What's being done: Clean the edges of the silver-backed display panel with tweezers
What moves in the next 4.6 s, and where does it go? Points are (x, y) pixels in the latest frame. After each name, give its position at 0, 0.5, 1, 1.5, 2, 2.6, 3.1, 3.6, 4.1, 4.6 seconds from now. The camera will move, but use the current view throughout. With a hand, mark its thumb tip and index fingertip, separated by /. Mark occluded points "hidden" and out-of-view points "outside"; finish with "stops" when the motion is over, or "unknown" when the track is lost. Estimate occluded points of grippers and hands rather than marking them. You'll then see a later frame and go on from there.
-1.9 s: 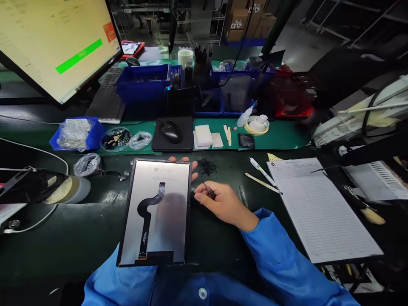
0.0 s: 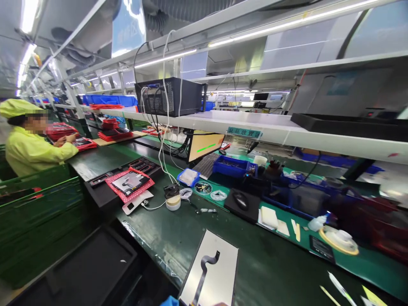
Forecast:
metal tweezers: hidden outside (244, 305) outside outside (243, 305) outside outside (243, 301) (237, 294)
flat wooden stick: (331, 297) (331, 297) (331, 297) (344, 301) outside outside outside outside outside outside

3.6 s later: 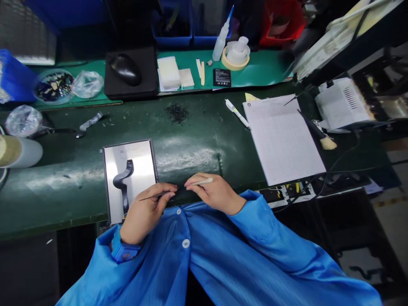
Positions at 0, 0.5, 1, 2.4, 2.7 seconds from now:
metal tweezers: (157, 195) (155, 192) (143, 198) (63, 232) (77, 222)
flat wooden stick: (200, 182) (207, 175) (189, 177) (192, 99) (208, 114)
left hand: (173, 192)/(176, 189) (169, 190)/(173, 187) (161, 196)/(167, 190) (74, 224)/(98, 208) (87, 215)/(108, 204)
right hand: (188, 186)/(182, 189) (193, 180)/(189, 182) (180, 185)/(179, 186) (180, 106)/(181, 107) (203, 121)/(203, 120)

